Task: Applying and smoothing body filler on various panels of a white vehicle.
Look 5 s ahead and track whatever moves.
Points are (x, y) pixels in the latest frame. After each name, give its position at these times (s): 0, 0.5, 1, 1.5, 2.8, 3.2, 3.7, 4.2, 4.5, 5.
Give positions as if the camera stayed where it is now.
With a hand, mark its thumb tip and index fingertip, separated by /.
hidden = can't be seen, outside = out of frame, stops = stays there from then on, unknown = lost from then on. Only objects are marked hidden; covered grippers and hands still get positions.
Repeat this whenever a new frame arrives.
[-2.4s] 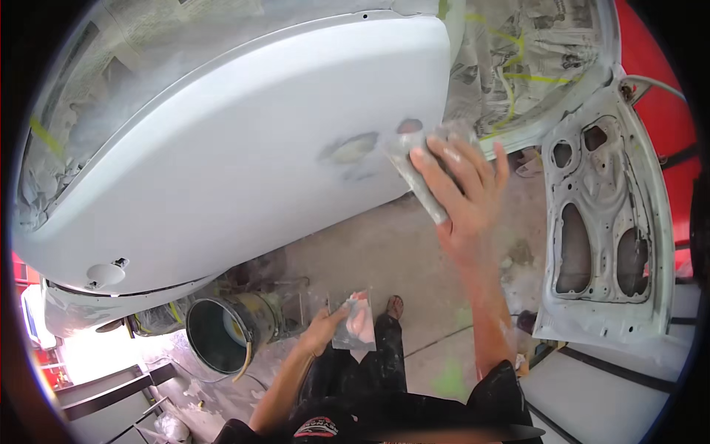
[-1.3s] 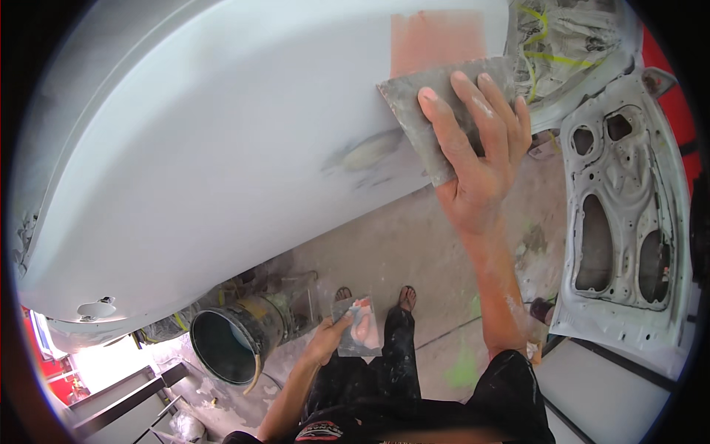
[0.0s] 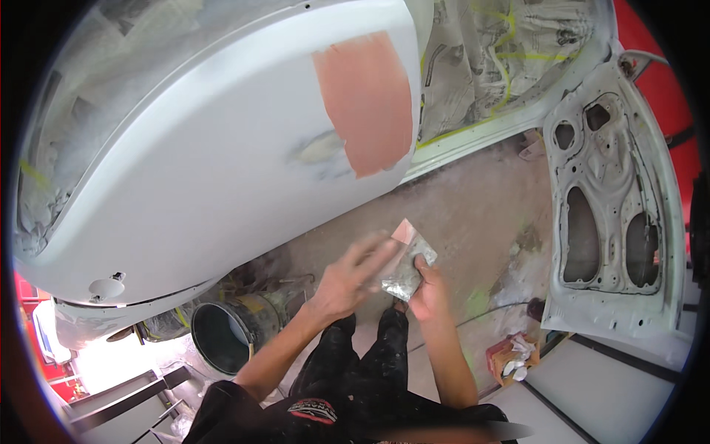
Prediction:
metal filler spreader: (410, 258) (401, 280) (436, 270) (373, 296) (357, 138) (376, 195) (371, 183) (383, 242) (423, 249) (411, 273)
metal palette with pink filler blob: (379, 264) (363, 264) (350, 262) (341, 247) (336, 319) (333, 318) (345, 313) (358, 279) (346, 274) (342, 269)
left hand: (374, 273)/(377, 232) (348, 252)/(361, 248) (333, 228)/(353, 229) (343, 229)/(358, 228) (331, 306)/(340, 309) (327, 308)/(334, 309) (334, 304)/(342, 302) (355, 300)/(375, 267) (351, 295)/(351, 262) (326, 245)/(353, 240)
right hand: (420, 256)/(413, 247) (414, 285)/(406, 260) (445, 296)/(427, 272) (392, 318)/(360, 305) (344, 153)/(337, 132) (363, 207)/(355, 197) (368, 197)/(364, 174) (391, 251)/(376, 241) (449, 249)/(438, 232) (431, 294)/(401, 278)

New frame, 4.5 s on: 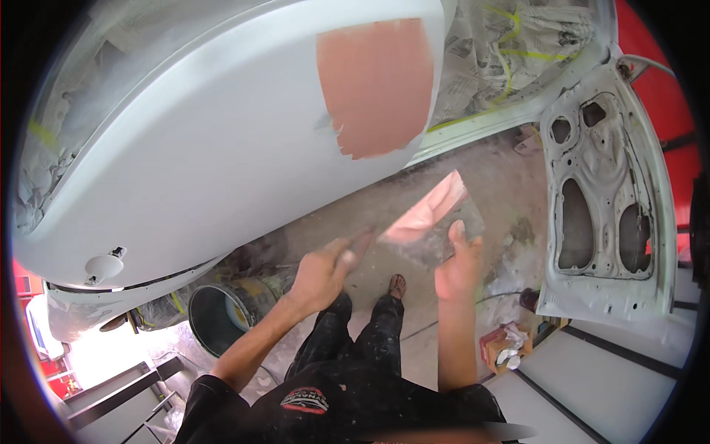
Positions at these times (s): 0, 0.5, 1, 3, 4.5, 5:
metal filler spreader: (436, 222) (424, 246) (421, 245) (421, 187) (380, 265) (441, 131)
metal palette with pink filler blob: (357, 249) (355, 242) (362, 223) (352, 287) (333, 243) (334, 284)
left hand: (362, 270)/(361, 237) (341, 217)/(367, 214) (367, 195)/(377, 196) (342, 276)/(348, 273) (327, 214)/(341, 213) (326, 265)/(336, 267)
right hand: (461, 221)/(450, 206) (442, 268)/(416, 250) (421, 275)/(402, 255) (418, 200)/(418, 184) (398, 289)/(365, 272) (456, 158)/(423, 115)

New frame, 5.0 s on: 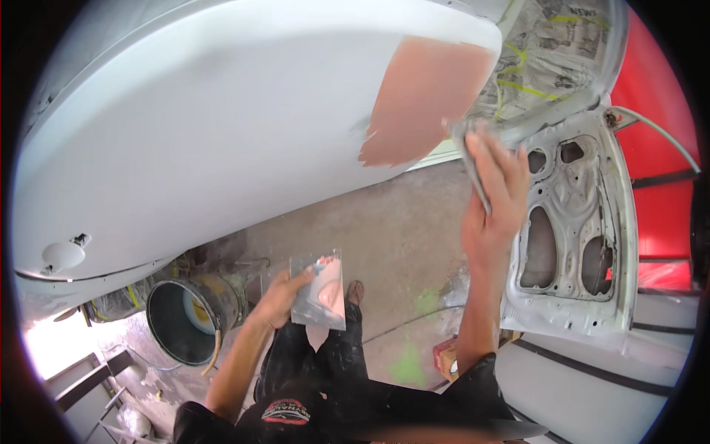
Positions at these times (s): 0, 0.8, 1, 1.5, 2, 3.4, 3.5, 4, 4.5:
metal filler spreader: (475, 159) (435, 130) (410, 169) (408, 219) (409, 250) (434, 206) (436, 150) (418, 80) (380, 178)
metal palette with pink filler blob: (318, 291) (315, 305) (313, 306) (320, 282) (358, 274) (310, 280) (313, 291) (304, 304) (296, 306)
left hand: (312, 271)/(320, 272) (305, 289)/(312, 288) (303, 291)/(310, 290) (299, 271)/(306, 264) (354, 290)/(369, 259) (306, 256)/(316, 261) (308, 269)/(317, 273) (297, 285)/(304, 287) (287, 291)/(293, 290)
right hand: (479, 184)/(467, 141) (421, 142)/(418, 122) (401, 179)/(395, 163) (402, 227)/(408, 212) (421, 253)/(408, 241) (444, 239)/(420, 202) (452, 186)/(431, 138) (420, 106)/(401, 66) (362, 186)/(357, 175)

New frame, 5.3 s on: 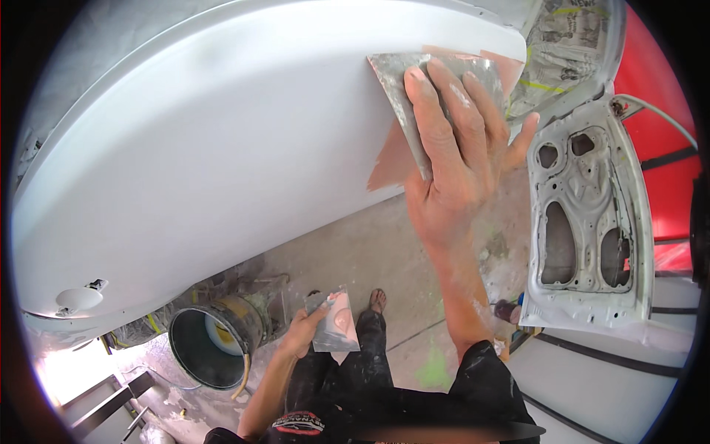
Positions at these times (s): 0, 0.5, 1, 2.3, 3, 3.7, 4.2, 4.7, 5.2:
metal filler spreader: (430, 102) (392, 190) (401, 243) hidden (462, 205) (460, 191) (387, 317) (294, 409) outside
metal palette with pink filler blob: (333, 321) (317, 324) (324, 323) (520, 258) (536, 187) (508, 191) outside outside outside
left hand: (325, 304)/(333, 307) (310, 310)/(316, 308) (319, 308)/(327, 305) (522, 231)/(519, 242) (529, 166)/(525, 176) (486, 180)/(484, 171) outside outside outside
right hand: (439, 126)/(416, 82) (375, 207)/(365, 190) (400, 256)/(400, 234) (489, 262)/(485, 256) (496, 225)/(488, 223) (459, 190)/(447, 191) (390, 304)/(369, 304) (288, 407)/(281, 409) outside

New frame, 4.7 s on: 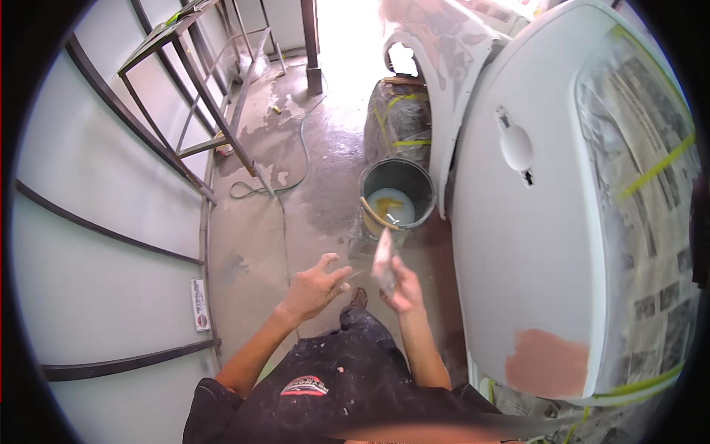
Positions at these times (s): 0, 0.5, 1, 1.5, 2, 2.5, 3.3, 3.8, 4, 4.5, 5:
metal filler spreader: (384, 262) (301, 177) (333, 132) (368, 113) (412, 59) (427, 45) (430, 35) (432, 39) (439, 41) (440, 91) (422, 90)
metal palette with pink filler blob: (338, 277) (294, 178) (274, 102) (324, 88) (366, 61) (394, 36) (396, 29) (394, 28) (398, 30) (411, 56) (425, 42)
left hand: (348, 288)/(356, 266) (282, 176)/(299, 170) (266, 86)/(281, 88) (323, 77)/(337, 82) (372, 52)/(381, 65) (398, 29)/(408, 44) (396, 20)/(406, 32) (396, 18)/(406, 32) (403, 20)/(412, 36) (425, 50)/(424, 64) (410, 47)/(426, 35)
right hand: (394, 259)/(382, 250) (321, 195)/(289, 182) (335, 130)/(334, 126) (377, 110)/(379, 112) (422, 57)/(428, 60) (432, 43)/(442, 50) (492, 21)/(508, 19) (443, 15)/(454, 7) (423, 37)/(439, 35) (439, 84)/(449, 99) (428, 88)/(435, 92)

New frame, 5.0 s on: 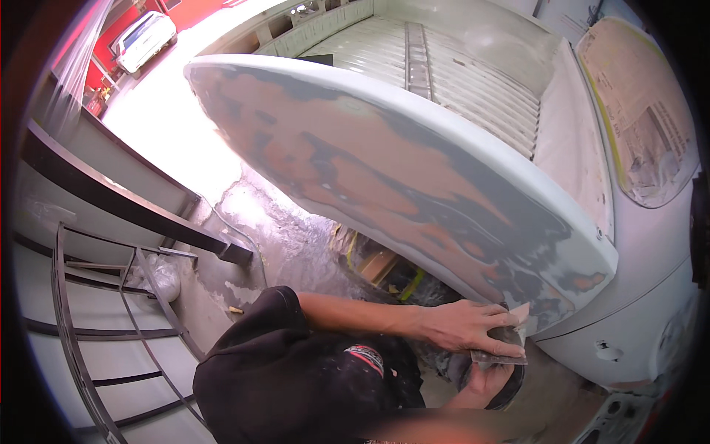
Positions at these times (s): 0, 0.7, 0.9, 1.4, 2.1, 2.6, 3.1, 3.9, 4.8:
metal filler spreader: (501, 346) (506, 360) (530, 365) (515, 333) (576, 269) (572, 267) (552, 296) (558, 252) (589, 288)
metal palette with pink filler blob: (505, 327) (489, 329) (494, 316) (528, 283) (506, 98) (498, 98) (504, 98) (513, 107) (505, 103)
left hand: (485, 351)/(523, 348) (502, 296)/(514, 310) (508, 288)/(514, 291) (543, 274)/(541, 273) (502, 63)/(509, 67) (490, 61)/(494, 60) (498, 64)/(505, 65) (505, 70)/(512, 71) (497, 66)/(502, 66)
right hand: (514, 348)/(511, 329) (499, 374)/(502, 352) (518, 381)/(528, 357) (502, 354)/(505, 332) (561, 278)/(573, 255) (551, 273)/(567, 252) (536, 298)/(549, 281) (536, 254)/(555, 235) (577, 292)/(592, 273)

